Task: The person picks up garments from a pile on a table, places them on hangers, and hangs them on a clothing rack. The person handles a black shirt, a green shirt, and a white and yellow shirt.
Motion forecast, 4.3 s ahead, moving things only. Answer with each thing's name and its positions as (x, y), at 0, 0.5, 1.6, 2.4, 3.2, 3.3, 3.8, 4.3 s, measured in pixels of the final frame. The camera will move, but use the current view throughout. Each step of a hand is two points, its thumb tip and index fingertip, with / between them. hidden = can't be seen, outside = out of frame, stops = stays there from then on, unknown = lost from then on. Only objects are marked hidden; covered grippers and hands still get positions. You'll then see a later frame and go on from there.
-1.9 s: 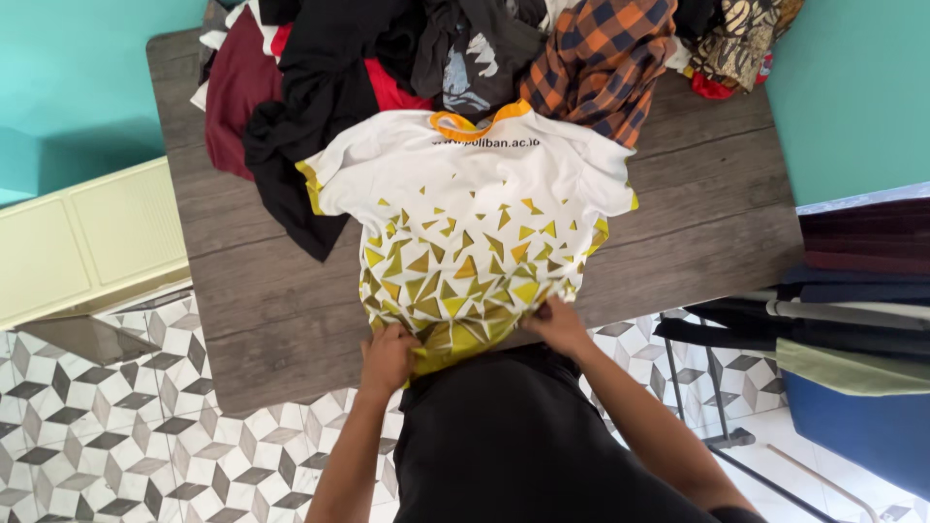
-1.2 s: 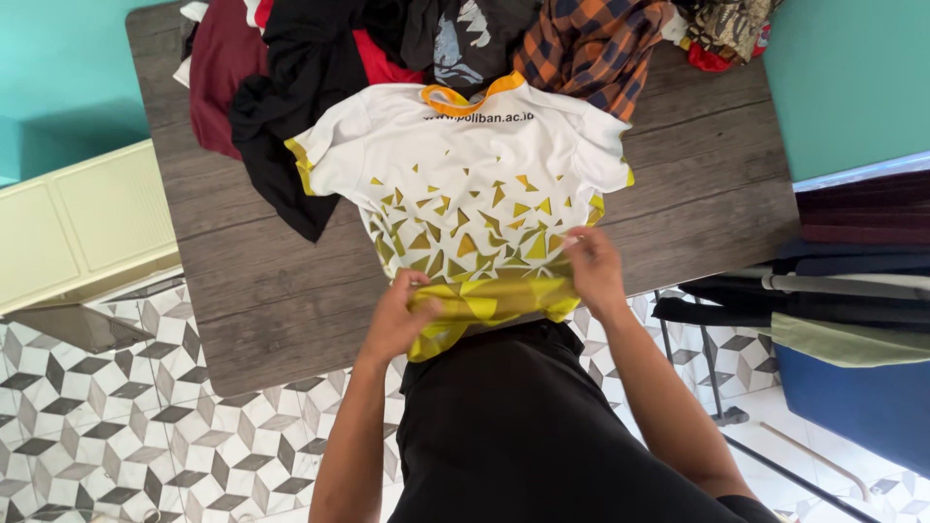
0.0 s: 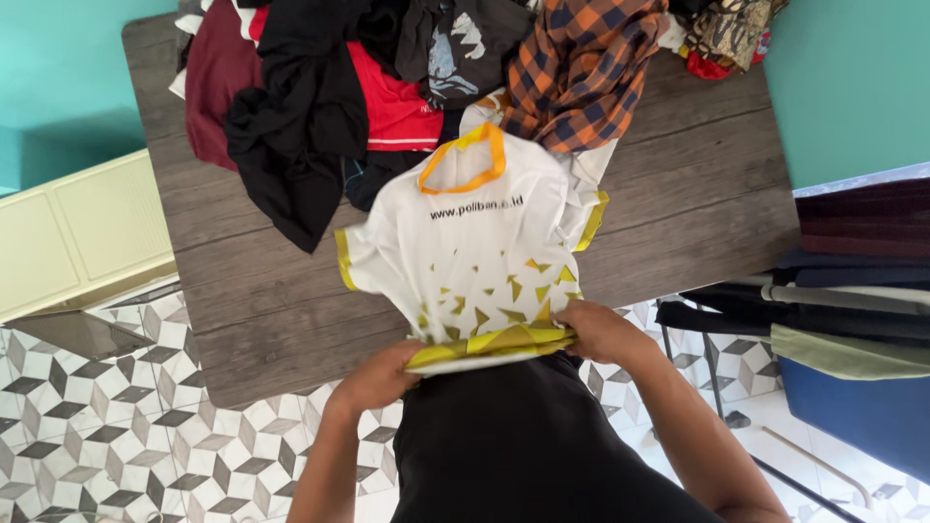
white and yellow shirt with orange collar: (477, 259) (479, 267) (473, 307) (462, 271) (469, 194) (474, 240) (474, 270) (470, 260)
left hand: (421, 374)/(436, 355) (408, 299)/(371, 276) (391, 346)/(394, 333) (377, 335)/(364, 306) (401, 333)/(397, 316) (412, 364)/(419, 344) (428, 276)/(427, 252) (506, 259)/(503, 261)
right hand: (564, 351)/(552, 319) (554, 268)/(557, 230) (585, 288)/(557, 279) (585, 278)/(576, 267) (568, 307)/(553, 296) (561, 324)/(549, 311) (546, 234)/(550, 211) (507, 294)/(508, 284)

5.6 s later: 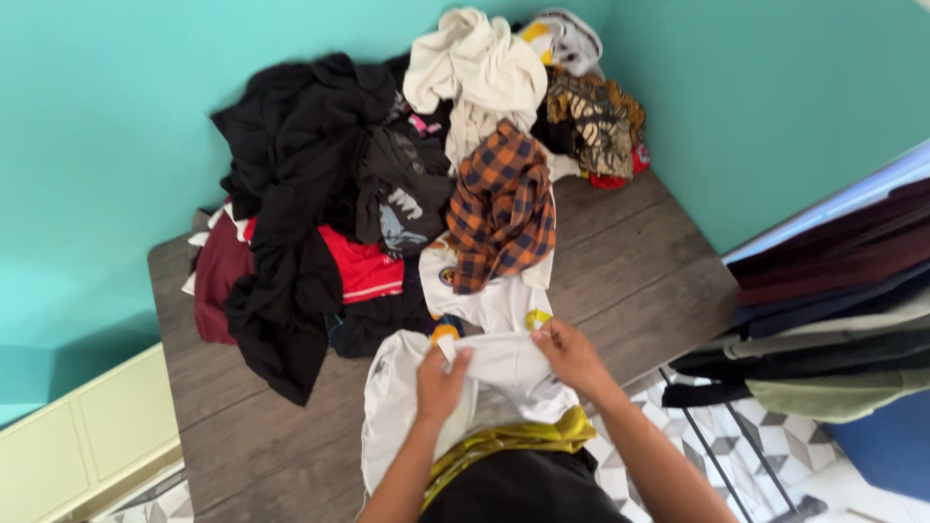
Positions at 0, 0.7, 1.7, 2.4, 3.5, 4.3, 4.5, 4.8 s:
white and yellow shirt with orange collar: (480, 395) (476, 395) (478, 391) (490, 380) (505, 407) (456, 411) stops
left hand: (465, 352)/(463, 352) (451, 364)/(448, 353) (403, 391)/(394, 379) (462, 403)/(448, 375) (446, 425)/(450, 402) (357, 433)/(346, 415) (369, 432)/(361, 414) (378, 440)/(372, 423)
right hand: (531, 335)/(537, 345) (540, 313)/(535, 300) (498, 367)/(499, 350) (477, 365)/(469, 357) (480, 400)/(474, 386) (547, 358)/(557, 359) (548, 349)/(541, 352) (576, 332)/(572, 327)

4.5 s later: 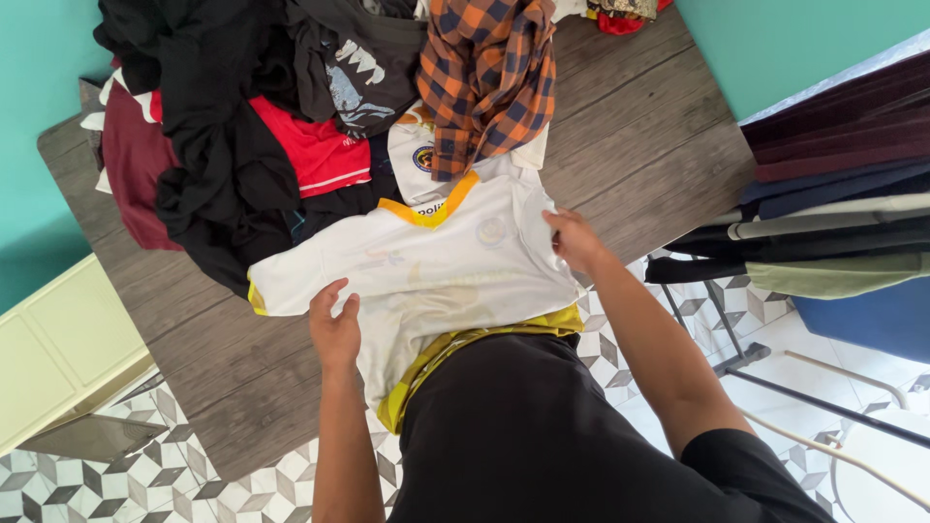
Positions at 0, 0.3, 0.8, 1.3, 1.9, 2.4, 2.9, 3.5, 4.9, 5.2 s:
white and yellow shirt with orange collar: (443, 276) (443, 276) (455, 267) (454, 264) (456, 265) (454, 264) (457, 266) (460, 270) (470, 278) (470, 282)
left hand: (355, 298)/(344, 282) (366, 305)/(358, 290) (373, 312)/(365, 297) (395, 320)/(384, 298) (392, 317)/(383, 297) (390, 319)/(382, 299) (384, 318)/(378, 302) (384, 319)/(378, 304) (395, 299)/(393, 286) (426, 296)/(414, 267)
right hand: (544, 211)/(537, 214) (576, 191)/(573, 187) (632, 156)/(654, 136) (599, 199)/(600, 191) (585, 212)/(592, 183) (588, 191)/(602, 189) (613, 189)/(611, 185) (593, 185)/(606, 167) (541, 232)/(536, 213) (528, 253)/(518, 220)

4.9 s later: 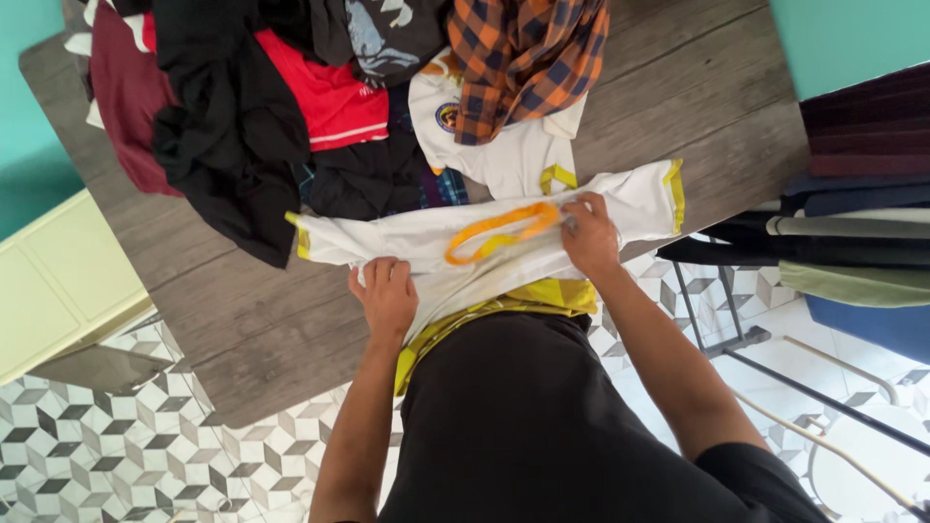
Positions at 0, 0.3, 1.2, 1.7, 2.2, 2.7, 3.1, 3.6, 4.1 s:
white and yellow shirt with orange collar: (487, 264) (486, 268) (481, 283) (484, 311) (509, 350) (660, 445) (767, 471) outside outside
left hand: (406, 276)/(406, 264) (438, 278)/(430, 245) (441, 253)/(447, 239) (411, 235)/(409, 225) (451, 290)/(453, 275) (634, 374)/(647, 365) (779, 431)/(815, 420) outside outside
right hand: (568, 225)/(567, 204) (551, 245)/(546, 209) (537, 234)/(535, 221) (598, 208)/(598, 209) (646, 344)/(659, 329) (825, 512)/(837, 508) outside outside outside

